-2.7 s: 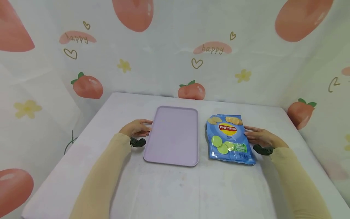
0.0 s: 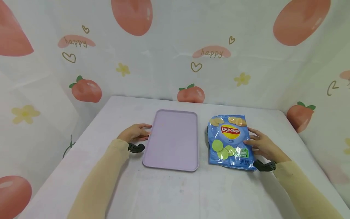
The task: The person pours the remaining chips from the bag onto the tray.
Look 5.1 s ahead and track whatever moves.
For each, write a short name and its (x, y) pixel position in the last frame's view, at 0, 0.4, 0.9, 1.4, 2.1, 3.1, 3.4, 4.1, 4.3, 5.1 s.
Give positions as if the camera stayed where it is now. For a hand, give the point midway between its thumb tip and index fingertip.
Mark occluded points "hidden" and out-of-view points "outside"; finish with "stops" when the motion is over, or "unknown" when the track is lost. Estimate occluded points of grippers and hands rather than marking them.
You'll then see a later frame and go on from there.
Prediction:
blue Lay's chip bag: (230, 141) (229, 142) (229, 142) (229, 142) (228, 138) (212, 128) (205, 129) (198, 132) stops
right hand: (246, 135) (245, 140) (246, 140) (244, 139) (244, 135) (229, 123) (221, 124) (213, 124) (212, 123) (212, 121)

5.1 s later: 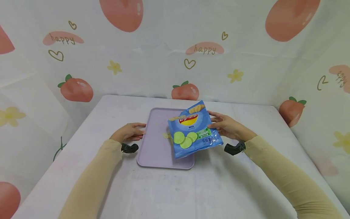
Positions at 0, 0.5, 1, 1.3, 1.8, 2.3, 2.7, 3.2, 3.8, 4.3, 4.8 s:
blue Lay's chip bag: (193, 130) (192, 130) (190, 131) (189, 131) (188, 131) (189, 129) (189, 127) (191, 123) (192, 126) (193, 121) (200, 116)
right hand: (206, 119) (204, 119) (201, 121) (201, 120) (199, 121) (199, 119) (202, 116) (204, 113) (203, 115) (205, 111) (218, 111)

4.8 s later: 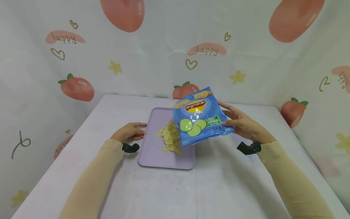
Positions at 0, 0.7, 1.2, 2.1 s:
blue Lay's chip bag: (201, 117) (223, 126) (222, 136) (222, 138)
right hand: (219, 113) (241, 128) (240, 137) (238, 142)

